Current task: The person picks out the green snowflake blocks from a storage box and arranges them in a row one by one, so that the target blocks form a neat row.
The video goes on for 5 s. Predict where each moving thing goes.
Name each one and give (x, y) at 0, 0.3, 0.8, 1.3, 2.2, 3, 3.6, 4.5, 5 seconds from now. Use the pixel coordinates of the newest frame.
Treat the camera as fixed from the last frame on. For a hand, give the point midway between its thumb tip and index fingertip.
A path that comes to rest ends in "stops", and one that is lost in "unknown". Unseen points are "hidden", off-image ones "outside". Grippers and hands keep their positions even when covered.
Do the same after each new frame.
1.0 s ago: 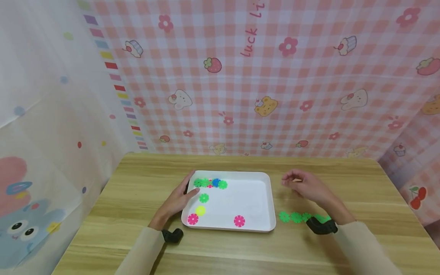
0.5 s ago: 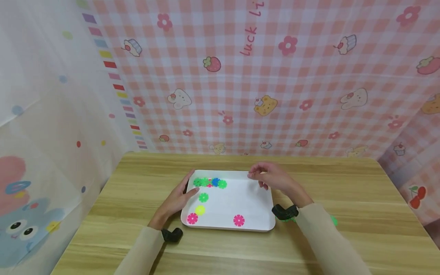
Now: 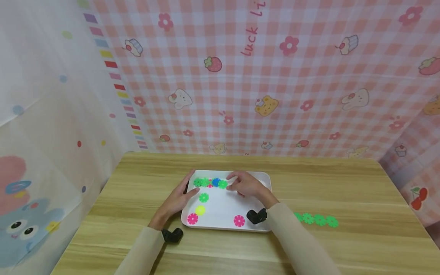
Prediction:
green snowflake block: (223, 184) (223, 184) (223, 187) (224, 192) (230, 184) (273, 181) (316, 192) (343, 217) (344, 221)
right hand: (225, 182) (222, 182) (222, 185) (223, 188) (230, 180) (271, 178) (313, 186) (336, 207) (338, 212)

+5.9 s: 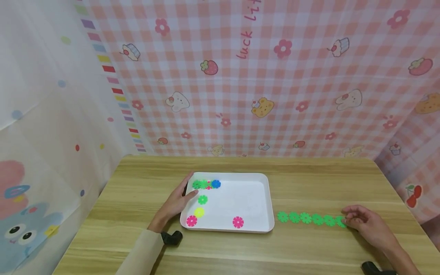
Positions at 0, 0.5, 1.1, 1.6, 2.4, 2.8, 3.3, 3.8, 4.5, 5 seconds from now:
green snowflake block: (203, 200) (203, 200) (203, 200) (203, 200) (203, 200) (202, 199) (202, 200) (203, 199) (207, 199) (215, 194)
right hand: (335, 212) (322, 194) (274, 174) (235, 183) (204, 195) (203, 196) (203, 197) (204, 197) (208, 195) (214, 188)

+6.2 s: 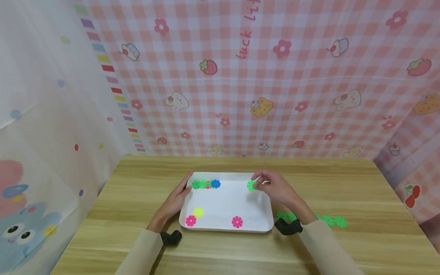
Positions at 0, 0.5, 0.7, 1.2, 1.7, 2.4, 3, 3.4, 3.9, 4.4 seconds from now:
green snowflake block: (252, 186) (283, 186) (296, 187) (335, 198) (352, 211) (351, 221) stops
right hand: (251, 181) (281, 181) (293, 182) (329, 192) (346, 205) (347, 213) (347, 213) (345, 204) (318, 185) (278, 172)

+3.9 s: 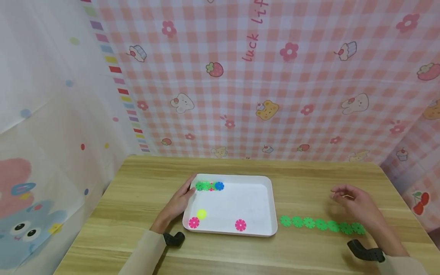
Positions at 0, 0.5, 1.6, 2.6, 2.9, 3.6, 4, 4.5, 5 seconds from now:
green snowflake block: (215, 187) (215, 187) (215, 187) (214, 188) (215, 190) (215, 195) (215, 196) (216, 198) (225, 197)
right hand: (324, 190) (282, 176) (217, 185) (213, 187) (214, 189) (214, 193) (213, 196) (214, 196) (222, 191)

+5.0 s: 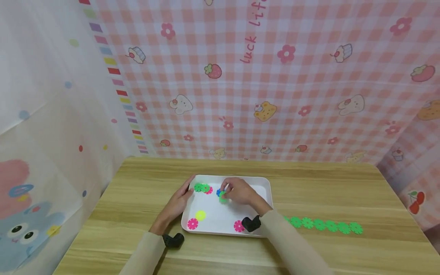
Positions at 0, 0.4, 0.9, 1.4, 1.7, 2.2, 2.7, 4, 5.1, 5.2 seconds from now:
green snowflake block: (223, 198) (239, 191) (271, 188) (319, 198) (347, 205) (370, 220) (369, 227) stops
right hand: (221, 192) (236, 188) (268, 184) (313, 191) (337, 199) (363, 213) (362, 218) (363, 218) (292, 178) (283, 177)

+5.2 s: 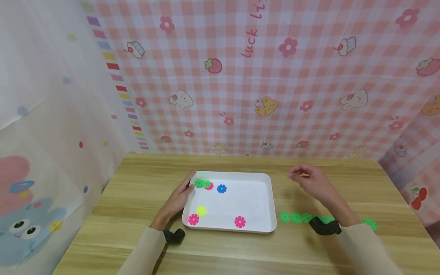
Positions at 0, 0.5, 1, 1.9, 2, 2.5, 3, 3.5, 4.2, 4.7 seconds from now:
green snowflake block: (206, 184) (206, 184) (206, 184) (206, 183) (206, 183) (206, 186) (205, 188) (206, 192) (220, 188) (236, 183)
right hand: (284, 173) (246, 171) (219, 177) (208, 181) (207, 181) (207, 184) (206, 187) (207, 189) (219, 185) (235, 181)

